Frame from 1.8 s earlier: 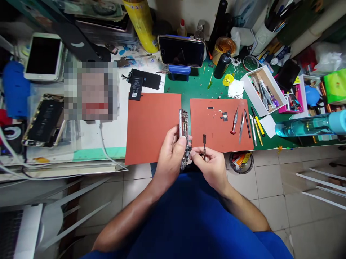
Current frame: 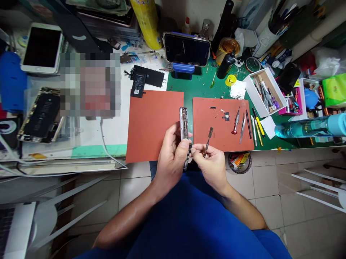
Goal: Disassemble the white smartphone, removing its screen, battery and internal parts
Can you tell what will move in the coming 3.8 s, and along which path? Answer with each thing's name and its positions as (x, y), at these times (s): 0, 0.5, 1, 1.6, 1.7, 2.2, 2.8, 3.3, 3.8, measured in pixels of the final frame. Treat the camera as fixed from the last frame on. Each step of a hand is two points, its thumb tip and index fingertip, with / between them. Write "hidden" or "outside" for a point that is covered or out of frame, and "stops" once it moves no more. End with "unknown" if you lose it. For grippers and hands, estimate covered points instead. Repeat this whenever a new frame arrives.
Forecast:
opened smartphone chassis: (185, 136) (186, 136) (186, 137) (177, 134) (176, 133) (329, 169) (312, 201) (322, 191) (233, 137)
thin metal pry tool: (207, 146) (207, 146) (206, 146) (212, 148) (220, 150) (290, 201) (286, 196) (284, 194) hidden
left hand: (188, 137)/(186, 126) (190, 138)/(186, 126) (189, 138)/(187, 128) (169, 131)/(182, 130) (167, 129)/(182, 130) (317, 184)/(327, 161) (308, 206)/(317, 201) (319, 199)/(321, 189) (232, 129)/(239, 133)
right hand: (190, 150)/(189, 151) (191, 149)/(190, 152) (191, 151)/(192, 155) (199, 148)/(198, 155) (208, 149)/(205, 154) (294, 193)/(279, 195) (284, 188)/(284, 193) (289, 191)/(283, 193) unknown

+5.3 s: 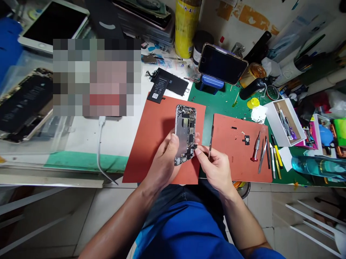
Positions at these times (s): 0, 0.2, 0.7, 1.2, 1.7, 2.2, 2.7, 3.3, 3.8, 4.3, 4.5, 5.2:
opened smartphone chassis: (185, 135) (186, 135) (185, 133) (180, 135) (183, 139) (185, 140) (189, 142) (189, 142) stops
thin metal pry tool: (210, 150) (211, 148) (212, 147) (245, 180) (242, 172) (236, 168) (235, 166) (229, 159) (227, 157) (225, 157) (224, 156) (222, 156)
left hand: (178, 131)/(190, 130) (175, 132)/(191, 131) (173, 129)/(193, 131) (166, 125)/(190, 128) (171, 127)/(193, 132) (173, 131)/(194, 135) (177, 136)/(192, 135) (176, 133)/(196, 137) (178, 131)/(196, 136) (177, 129)/(195, 133) stops
right hand: (197, 150)/(191, 155) (197, 150)/(191, 156) (200, 150)/(194, 154) (248, 182)/(236, 173) (241, 167)/(231, 167) (231, 164)/(223, 164) (226, 160)/(219, 162) (229, 154)/(220, 159) (227, 151)/(219, 156) stops

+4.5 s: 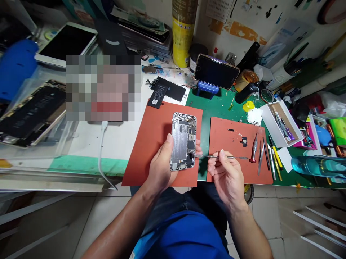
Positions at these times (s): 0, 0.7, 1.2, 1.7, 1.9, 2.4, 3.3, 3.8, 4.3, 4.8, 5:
opened smartphone chassis: (183, 142) (185, 142) (186, 143) (186, 144) (186, 144) (186, 144) (198, 173) (197, 149) (183, 149) stops
thin metal pry tool: (221, 157) (219, 156) (220, 157) (220, 158) (220, 159) (221, 158) (236, 146) (236, 171) (261, 180) (245, 172) (232, 170)
left hand: (173, 131)/(192, 135) (173, 130)/(193, 136) (174, 131)/(194, 138) (178, 133)/(196, 139) (177, 132)/(195, 138) (177, 133)/(196, 139) (195, 149)/(213, 166) (161, 128)/(183, 117) (160, 130)/(176, 119) (158, 133)/(172, 120) (158, 133)/(171, 121)
right hand: (221, 150)/(215, 157) (222, 150)/(215, 157) (222, 152)/(215, 157) (221, 153)/(215, 158) (222, 155)/(215, 159) (222, 153)/(214, 159) (223, 147)/(224, 161) (223, 159)/(214, 172) (267, 169)/(246, 169) (249, 180)/(241, 166) (239, 182)/(229, 170)

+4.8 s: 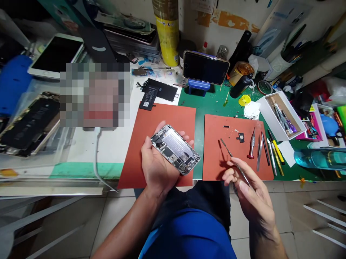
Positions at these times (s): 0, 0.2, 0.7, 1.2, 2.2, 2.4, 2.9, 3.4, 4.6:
thin metal pry tool: (239, 169) (226, 168) (194, 169) (190, 169) (182, 167) (181, 166) (180, 166) (181, 166) (177, 168)
left hand: (148, 135)/(163, 122) (149, 136)/(162, 122) (156, 139)/(171, 126) (157, 139)/(172, 128) (156, 139)/(169, 127) (155, 139)/(169, 127) (155, 140)/(169, 127) (156, 140)/(170, 127) (152, 144)/(159, 131)
right hand: (242, 177)/(235, 163) (233, 180)/(224, 168) (202, 178)/(196, 173) (197, 177)/(190, 173) (189, 174)/(185, 168) (189, 173)/(184, 168) (188, 173)/(184, 167) (188, 173)/(183, 166) (184, 180)/(179, 171)

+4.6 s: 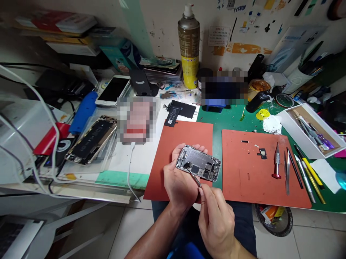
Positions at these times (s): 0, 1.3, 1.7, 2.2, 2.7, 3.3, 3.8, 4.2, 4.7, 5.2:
right hand: (205, 196)/(200, 186) (203, 195)/(197, 188) (208, 195)/(201, 184) (208, 195)/(201, 183) (203, 197)/(198, 191) (205, 194)/(198, 188) (207, 194)/(202, 184) (205, 189)/(197, 189) stops

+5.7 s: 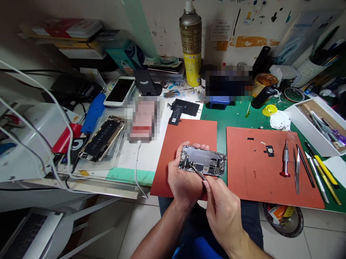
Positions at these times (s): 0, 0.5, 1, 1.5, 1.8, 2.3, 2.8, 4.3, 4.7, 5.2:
opened smartphone chassis: (202, 160) (203, 160) (205, 186) (208, 186) (208, 186) (207, 185) (207, 185) (207, 180) (207, 174) (206, 172)
thin metal pry tool: (201, 176) (204, 179) (237, 198) (219, 186) (219, 185) (218, 184) (218, 182) (214, 181) (211, 177) (209, 174)
left hand: (181, 154)/(186, 145) (181, 153)/(186, 143) (185, 153)/(205, 158) (188, 151)/(212, 157) (189, 152)/(212, 158) (189, 152)/(211, 159) (189, 152)/(211, 158) (186, 152)/(207, 155) (184, 152)/(203, 152) (183, 151)/(202, 147)
right hand: (210, 186)/(202, 177) (212, 191)/(206, 186) (246, 214)/(239, 205) (231, 202)/(226, 198) (230, 199)/(224, 196) (227, 199)/(224, 194) (226, 198)/(224, 192) (220, 194)/(220, 188) (218, 191)/(215, 185) (215, 186)/(215, 178)

